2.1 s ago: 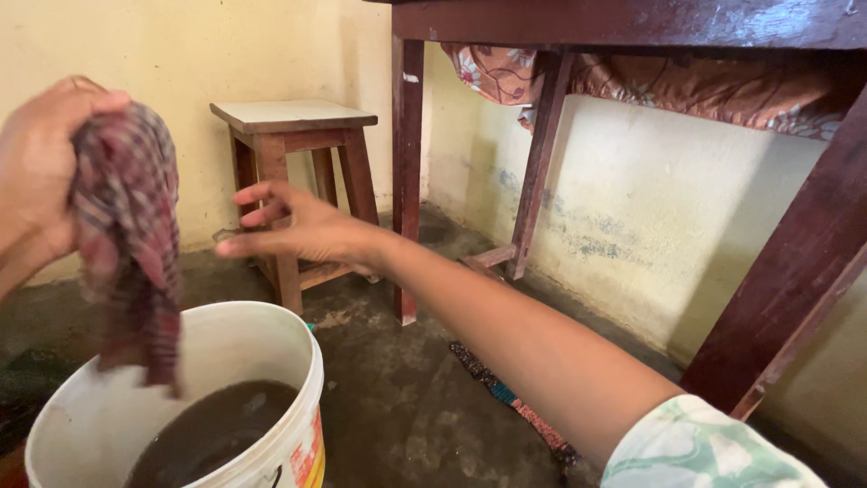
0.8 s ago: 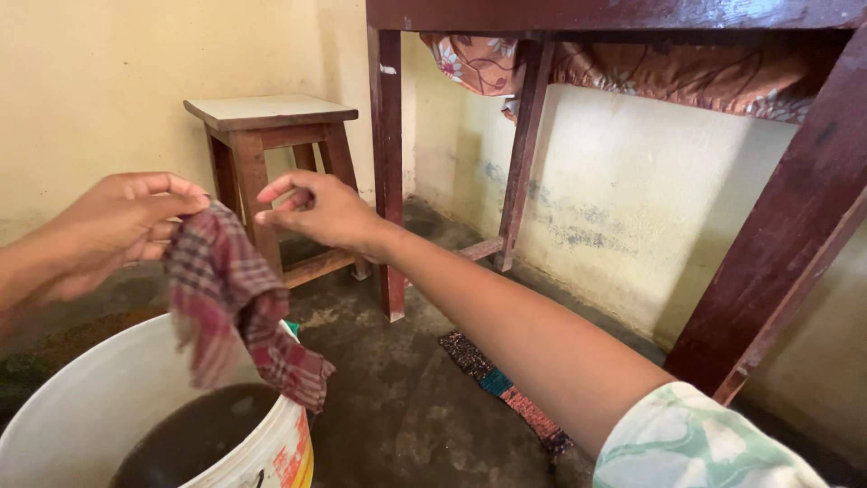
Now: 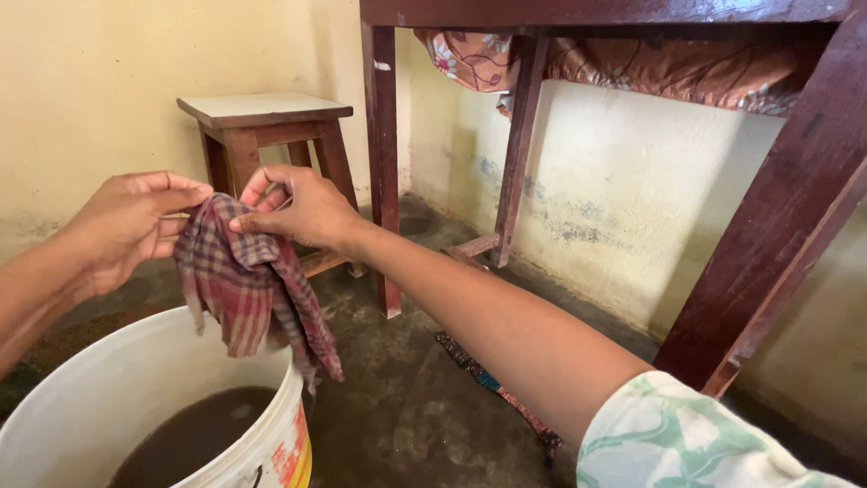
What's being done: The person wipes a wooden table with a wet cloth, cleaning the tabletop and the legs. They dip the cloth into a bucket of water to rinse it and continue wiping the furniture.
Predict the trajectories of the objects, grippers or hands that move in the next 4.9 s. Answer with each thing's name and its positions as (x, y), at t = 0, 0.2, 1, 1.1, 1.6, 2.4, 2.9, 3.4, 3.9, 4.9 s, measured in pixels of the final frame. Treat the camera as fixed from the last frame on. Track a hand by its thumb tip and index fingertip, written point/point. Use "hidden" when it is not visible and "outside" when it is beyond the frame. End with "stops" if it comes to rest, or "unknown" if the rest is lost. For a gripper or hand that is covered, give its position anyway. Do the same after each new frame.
red plaid cloth: (251, 281) (257, 280) (331, 274) (383, 273) (372, 329) (367, 350) (369, 324) (368, 307) (395, 272) (403, 297)
white plastic bucket: (156, 411) (156, 411) (156, 411) (156, 411) (180, 434) (141, 414) (153, 415) (154, 347) stops
left hand: (198, 193)/(209, 197) (206, 205)/(211, 210) (316, 198)/(301, 190) (333, 210)/(314, 191) (304, 429)/(327, 362) (153, 459)/(199, 434) (205, 377)/(207, 351) (356, 239)/(358, 242) (373, 210)/(366, 213) (384, 226)/(381, 231)
right hand: (237, 229)/(253, 210) (248, 230)/(265, 219) (333, 203)/(349, 214) (354, 197)/(359, 212) (359, 250)/(379, 254) (339, 282)/(359, 280) (349, 255)/(361, 262) (374, 225)/(383, 232) (399, 202)/(390, 219) (398, 224)/(393, 218)

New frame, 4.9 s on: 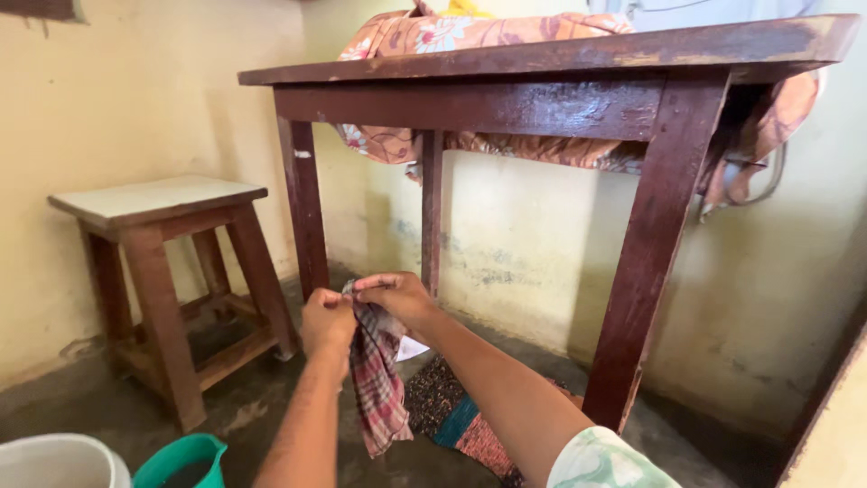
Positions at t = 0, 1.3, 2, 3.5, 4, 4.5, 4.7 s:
red plaid cloth: (378, 366) (313, 321) (354, 192) (375, 199) (307, 176) (345, 178) (387, 211)
left hand: (346, 299)/(343, 305) (283, 250)/(264, 279) (326, 145)/(310, 155) (343, 194)/(335, 198) (300, 179)/(285, 164) (335, 175)/(316, 152) (368, 199)/(346, 185)
right hand: (361, 295)/(355, 289) (373, 277)/(372, 285) (391, 216)/(378, 226) (422, 176)/(421, 180) (329, 171)/(314, 165) (369, 188)/(358, 192) (415, 197)/(412, 204)

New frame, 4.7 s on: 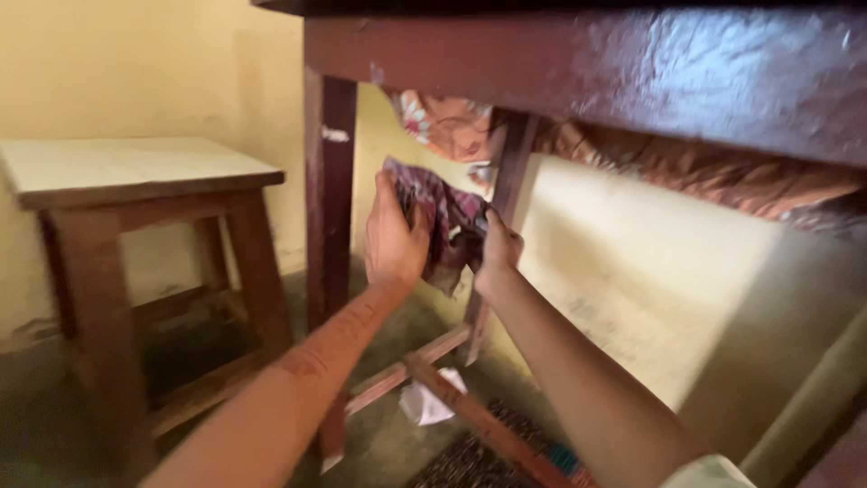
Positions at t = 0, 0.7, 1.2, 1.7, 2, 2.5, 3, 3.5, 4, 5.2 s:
red plaid cloth: (444, 224) (459, 235) (492, 181) (503, 236) (500, 283) (512, 158) (501, 239) (495, 319) (493, 201) (485, 338)
left hand: (417, 202)/(387, 170) (446, 235)/(439, 227) (459, 183)/(455, 165) (497, 273)/(494, 252) (501, 307)/(487, 284) (479, 298)/(462, 288) (476, 321)/(461, 309) (467, 323)/(445, 310) (463, 329)/(440, 315) (464, 344)/(443, 323)
right hand: (491, 207)/(484, 216) (463, 242)/(472, 241) (508, 192)/(529, 180) (514, 228)/(519, 223) (506, 280)/(511, 286) (514, 161)/(560, 165) (503, 236)/(527, 223) (502, 320)/(502, 320) (487, 213)/(512, 194) (487, 344)/(491, 342)

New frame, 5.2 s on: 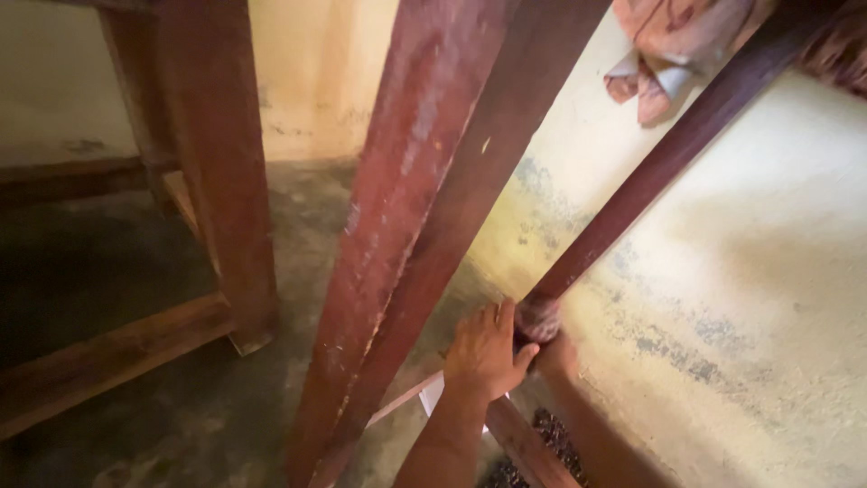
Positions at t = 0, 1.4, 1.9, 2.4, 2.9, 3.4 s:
red plaid cloth: (538, 320) (478, 327) (392, 347) (406, 351) (427, 404) (365, 413)
left hand: (533, 347)/(507, 301) (462, 287)/(436, 273) (360, 469)/(349, 434) (305, 423)/(253, 386) (382, 343)/(318, 301) (369, 349)/(308, 310)
right hand: (538, 330)/(542, 328) (474, 326)/(471, 311) (384, 359)/(382, 339) (411, 355)/(410, 333) (439, 395)/(438, 373) (357, 411)/(372, 396)

